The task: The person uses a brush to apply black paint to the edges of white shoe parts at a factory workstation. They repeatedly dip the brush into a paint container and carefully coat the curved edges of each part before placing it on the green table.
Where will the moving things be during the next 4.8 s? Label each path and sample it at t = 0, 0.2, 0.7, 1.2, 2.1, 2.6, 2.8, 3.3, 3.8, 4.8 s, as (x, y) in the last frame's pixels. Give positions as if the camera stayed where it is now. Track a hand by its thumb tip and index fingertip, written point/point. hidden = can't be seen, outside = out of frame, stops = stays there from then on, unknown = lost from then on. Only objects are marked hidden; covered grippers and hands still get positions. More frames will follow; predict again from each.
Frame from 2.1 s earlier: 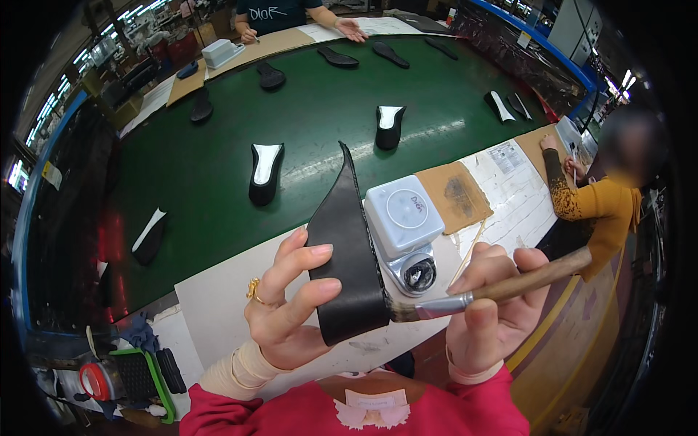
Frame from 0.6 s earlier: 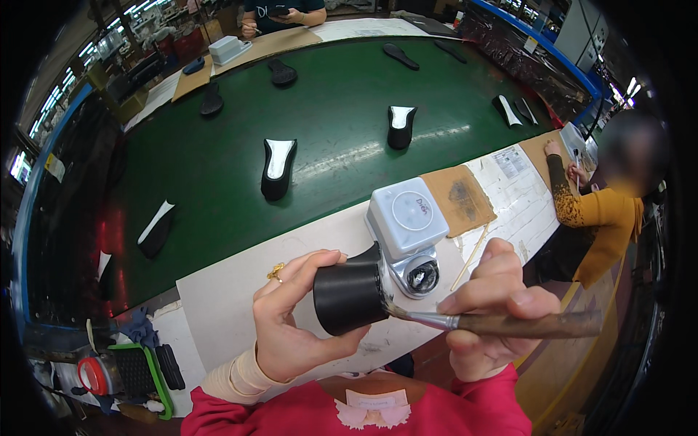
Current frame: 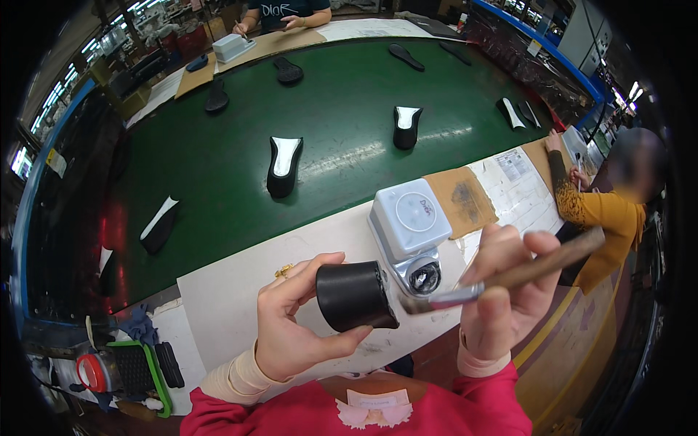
wooden-handled brush: (504, 280) (491, 267) (492, 284) (484, 308) (487, 281) (479, 274) (460, 264) (453, 262) (464, 257) (492, 285)
black and white wedge heel: (354, 295) (356, 297) (355, 297) (359, 302) (360, 312) (332, 295) (333, 293) (335, 288) (367, 305) (362, 287)
left hand: (362, 330)/(344, 257) (364, 332)/(346, 261) (363, 330)/(346, 265) (366, 330)/(358, 271) (330, 300)/(355, 275) (298, 264)/(328, 252) (304, 280)/(328, 264) (322, 290)/(329, 265) (360, 332)/(362, 267) (374, 326)/(346, 240)
right hand: (473, 303)/(530, 227) (465, 287)/(519, 215) (446, 304)/(509, 241) (428, 314)/(489, 280) (431, 296)/(511, 248) (458, 290)/(471, 252) (450, 269)/(465, 245) (443, 267)/(452, 249) (468, 263)/(480, 213) (452, 307)/(520, 247)

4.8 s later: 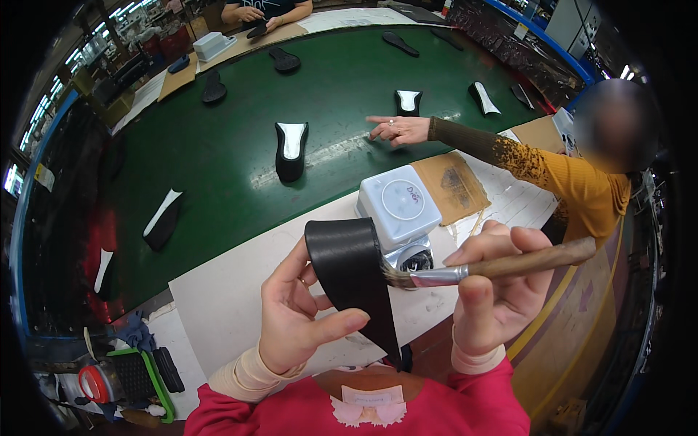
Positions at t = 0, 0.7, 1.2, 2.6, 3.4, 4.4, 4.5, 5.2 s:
wooden-handled brush: (491, 268) (484, 284) (480, 291) (440, 254) (464, 262) (463, 290) (460, 293) (464, 303)
black and white wedge heel: (353, 278) (344, 272) (339, 268) (325, 278) (350, 278) (325, 257) (321, 258) (316, 246)
left hand: (368, 318)/(335, 230) (357, 310)/(330, 229) (351, 300)/(326, 227) (301, 274)/(324, 264) (346, 308)/(346, 249) (338, 295)/(317, 231) (336, 296)/(315, 229) (324, 283)/(306, 223)
right hand: (450, 294)/(518, 226) (439, 299)/(507, 248) (431, 307)/(497, 264) (429, 263)/(440, 243) (456, 273)/(491, 223) (422, 310)/(473, 250) (420, 312)/(469, 254) (416, 324)/(465, 270)

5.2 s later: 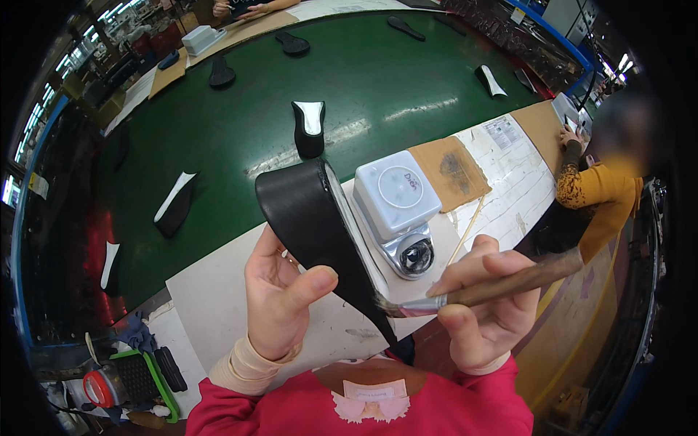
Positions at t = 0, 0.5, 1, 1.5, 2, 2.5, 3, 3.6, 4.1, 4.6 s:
wooden-handled brush: (482, 291) (479, 318) (465, 353) (459, 368) (448, 264) (415, 340) (383, 379) (509, 263) (519, 269) (513, 266)
black and white wedge heel: (321, 234) (314, 232) (311, 232) (313, 235) (344, 273) (336, 274) (333, 255) (377, 41) (413, 83) (410, 99)
left hand: (330, 273)/(308, 210) (314, 254)/(303, 206) (299, 233)/(311, 211) (306, 230)/(320, 213) (313, 239)/(356, 223) (313, 243)/(349, 215) (309, 225)/(348, 202) (323, 116)/(322, 89) (390, 92)/(385, 89) (380, 91)/(392, 98)
right hand: (430, 314)/(483, 256) (428, 331)/(487, 288) (418, 353)/(488, 337) (413, 373)/(471, 366) (438, 286)/(456, 218) (387, 336)/(411, 344) (374, 365)/(391, 383) (495, 272)/(521, 248) (515, 268)/(530, 257) (511, 267)/(523, 256)

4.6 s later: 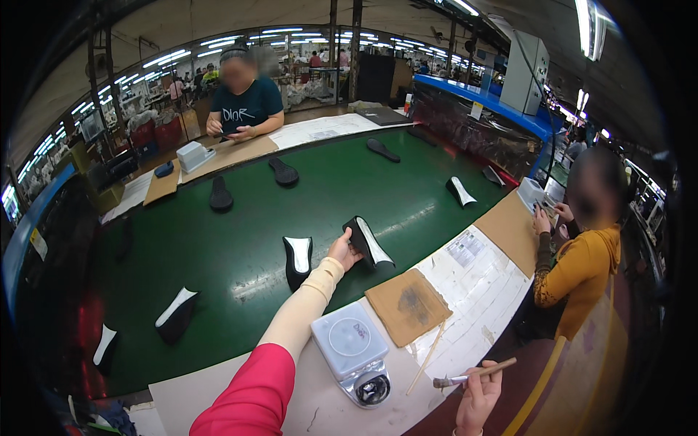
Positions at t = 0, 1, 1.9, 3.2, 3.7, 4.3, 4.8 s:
wooden-handled brush: (476, 374) (473, 378) (401, 370) (389, 434) (432, 392) (418, 373) outside
black and white wedge heel: (369, 242) (361, 262) stops
black and white wedge heel: (298, 261) (302, 255) (248, 375) (312, 432) outside outside outside
left hand: (348, 227)/(360, 232) (317, 272)/(288, 243) (229, 385)/(260, 368) outside/(310, 394) outside/(329, 425) outside/(334, 431) outside/(328, 416)
right hand: (473, 375)/(486, 362) (472, 377)/(484, 364) (391, 378)/(409, 355) (353, 431)/(406, 423) (427, 403)/(466, 336) (425, 380)/(450, 323) outside/(476, 420)

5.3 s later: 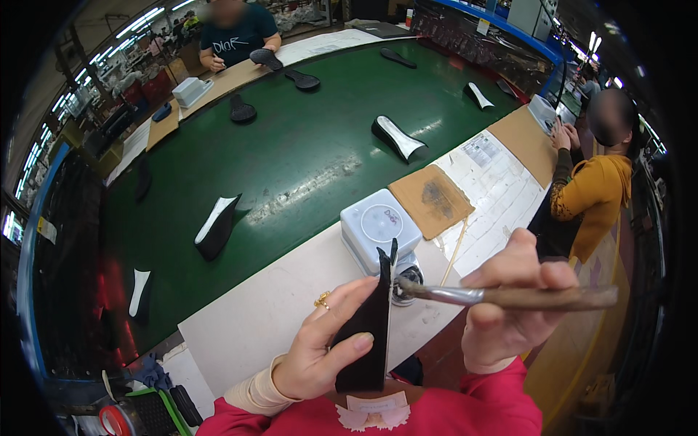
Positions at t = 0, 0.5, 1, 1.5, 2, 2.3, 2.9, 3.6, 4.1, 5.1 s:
wooden-handled brush: (504, 298) (494, 289) (482, 303) (473, 317) (479, 285) (483, 282) (471, 303) (453, 255) (428, 264) (454, 269)
black and white wedge heel: (368, 329) (371, 330) (371, 328) (364, 326) (364, 331) (366, 329) (363, 325) (328, 310) (325, 314) (358, 335)
left hand: (367, 343)/(373, 288) (371, 342)/(375, 285) (367, 337)/(371, 280) (359, 335)/(360, 276) (359, 338)/(364, 282) (364, 337)/(369, 282) (361, 334)/(364, 276) (318, 307)/(317, 270) (316, 308)/(316, 278) (349, 337)/(357, 291)
right hand: (449, 313)/(544, 267) (439, 301)/(526, 260) (425, 318)/(512, 278) (415, 316)/(491, 300) (432, 297)/(523, 258) (433, 297)/(529, 256) (420, 304)/(499, 284) (444, 264)/(461, 232) (418, 275)/(429, 253) (432, 285)/(482, 228)

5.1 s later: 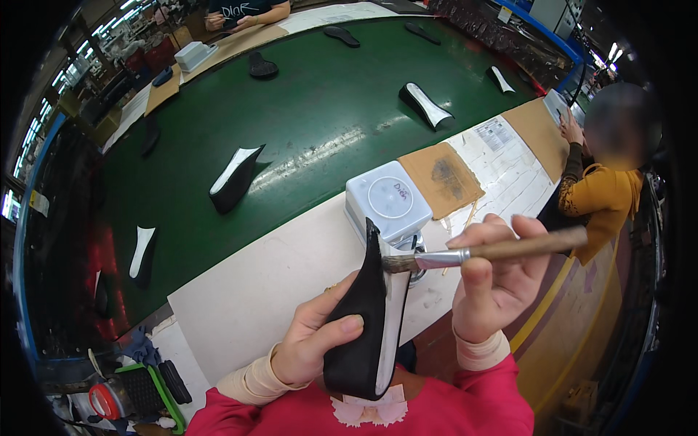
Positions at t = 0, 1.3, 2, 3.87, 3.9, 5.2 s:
wooden-handled brush: (485, 252) (486, 279) (486, 292) (439, 249) (438, 248) (468, 290)
black and white wedge heel: (368, 318) (360, 298) (355, 290) (307, 268) (308, 269) (339, 260)
left hand: (359, 320)/(368, 268) (358, 310)/(361, 253) (349, 306)/(345, 248) (289, 271)/(305, 258) (291, 271)/(306, 258) (342, 295)/(342, 245)
right hand: (460, 268)/(518, 210) (433, 298)/(510, 244) (430, 309)/(502, 256) (426, 259)/(438, 237) (426, 259)/(437, 237) (444, 311)/(493, 244)

